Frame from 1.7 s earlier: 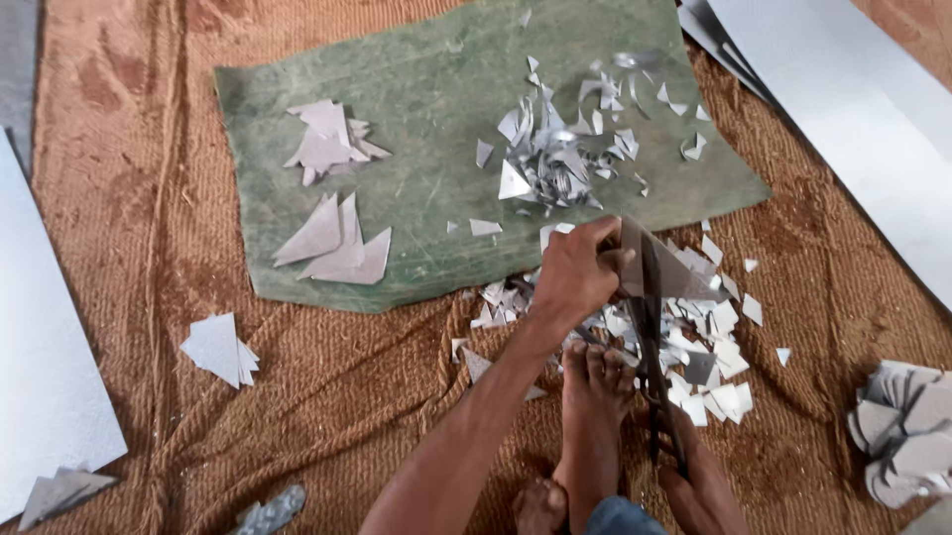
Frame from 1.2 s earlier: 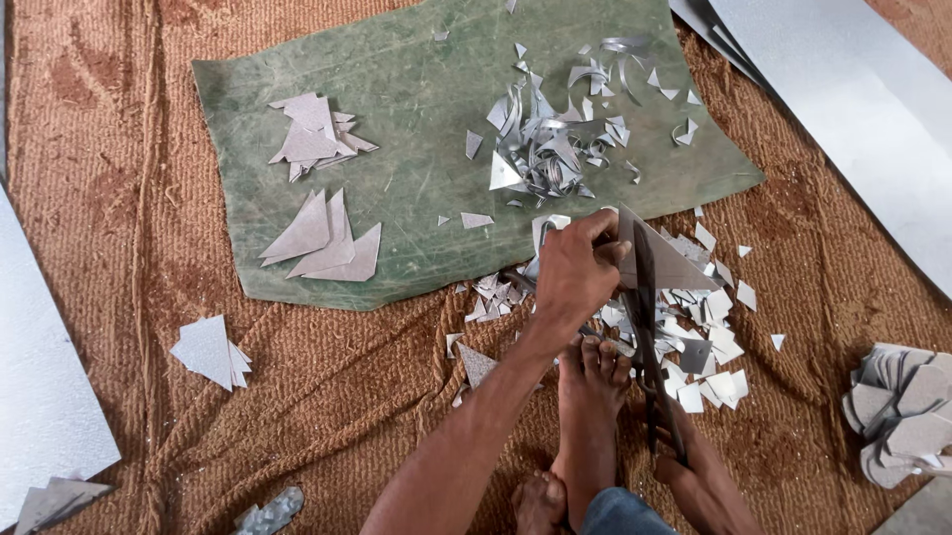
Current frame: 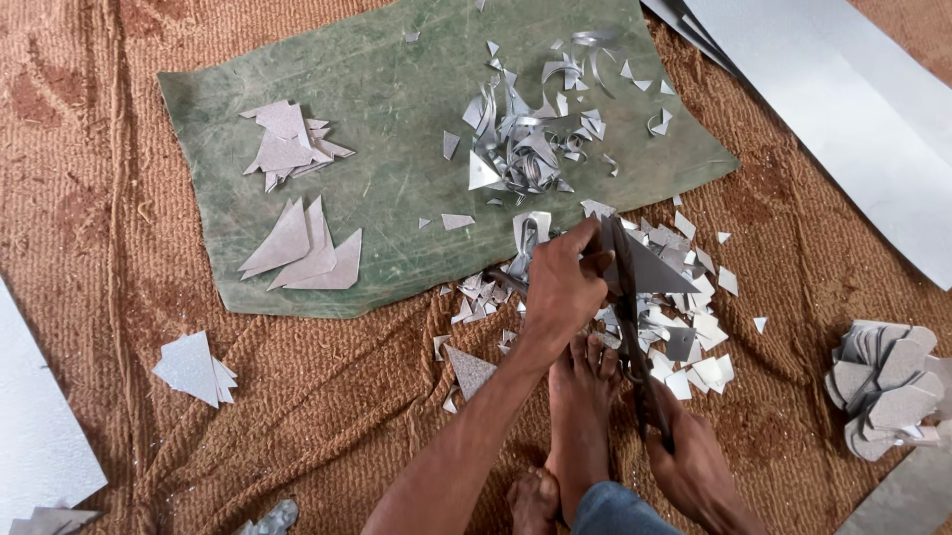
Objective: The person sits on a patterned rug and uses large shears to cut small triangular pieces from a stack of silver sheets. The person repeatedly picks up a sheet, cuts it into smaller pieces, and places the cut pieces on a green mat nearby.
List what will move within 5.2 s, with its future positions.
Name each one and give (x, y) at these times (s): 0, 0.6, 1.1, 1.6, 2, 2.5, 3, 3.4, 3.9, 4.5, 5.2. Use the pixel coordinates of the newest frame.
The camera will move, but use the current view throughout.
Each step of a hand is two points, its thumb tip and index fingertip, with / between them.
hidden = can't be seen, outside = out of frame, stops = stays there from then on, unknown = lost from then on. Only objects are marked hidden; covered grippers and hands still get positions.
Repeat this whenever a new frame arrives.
triangular silver sheet piece: (640, 265) (496, 195) (584, 289) (555, 254) (559, 210) (585, 240) (585, 239) (586, 238) (583, 275) (576, 286) (576, 293)
left hand: (591, 267)/(602, 229) (469, 193)/(482, 184) (549, 279)/(524, 246) (553, 260)/(558, 265) (550, 208)/(555, 221) (585, 245)/(589, 246) (588, 246)/(591, 241) (590, 247)/(591, 249) (583, 288)/(589, 293) (568, 319)/(589, 320) (578, 308)/(586, 314)
right hand: (652, 435)/(646, 377) (665, 410)/(692, 352) (632, 312)/(631, 313) (642, 410)/(674, 373) (646, 419)/(654, 404) (668, 460)/(653, 387) (652, 439)/(630, 390) (648, 425)/(629, 406) (653, 470)/(645, 426) (635, 434)/(641, 393) (644, 436)/(645, 379)

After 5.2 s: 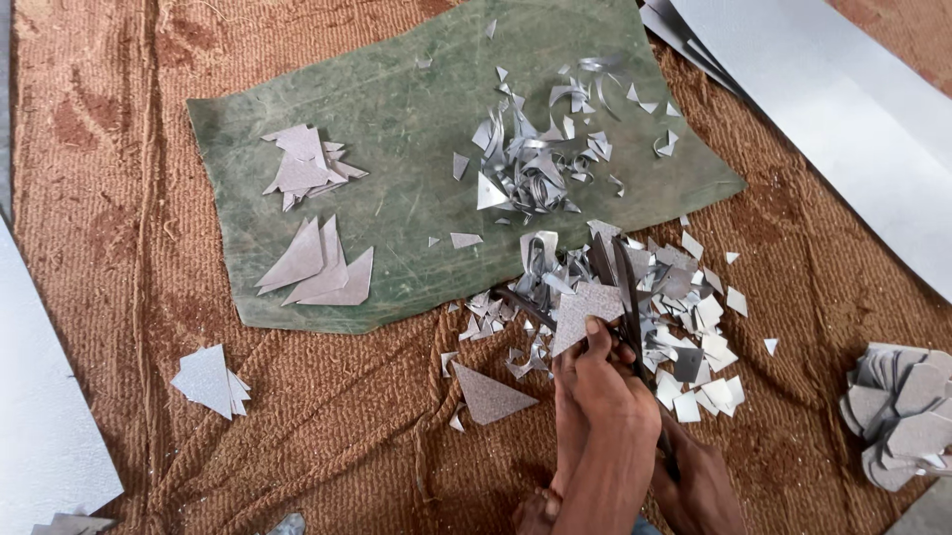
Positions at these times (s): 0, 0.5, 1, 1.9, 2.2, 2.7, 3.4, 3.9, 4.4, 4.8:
triangular silver sheet piece: (585, 311) (579, 258) (549, 304) (639, 309) (573, 209) (633, 236) (636, 240) (642, 234) (646, 232) (656, 209)
left hand: (587, 325)/(595, 332) (569, 277)/(571, 273) (535, 316)/(532, 322) (586, 338)/(583, 332) (563, 257)/(560, 255) (607, 272)/(602, 274) (608, 279)/(601, 280) (604, 288)/(602, 280) (618, 288)/(613, 288) (611, 266)/(611, 258)
right hand: (655, 457)/(655, 399) (709, 377)/(683, 350) (595, 320)/(590, 312) (683, 318)/(680, 308) (643, 431)/(667, 394) (654, 422)/(656, 412) (645, 430)/(631, 417) (658, 435)/(636, 424) (656, 433)/(640, 411) (685, 489)/(663, 404)

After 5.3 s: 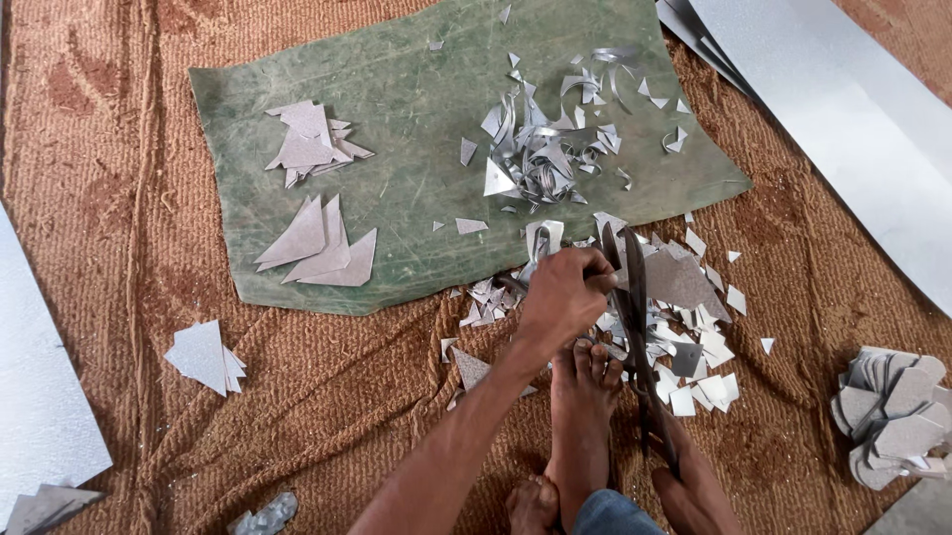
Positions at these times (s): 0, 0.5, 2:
triangular silver sheet piece: (669, 281) (669, 279) (567, 218)
left hand: (608, 281)/(609, 283) (599, 284)/(606, 284) (551, 277)/(549, 272)
right hand: (660, 479)/(651, 401) (645, 436)/(625, 415) (626, 352)/(628, 326)

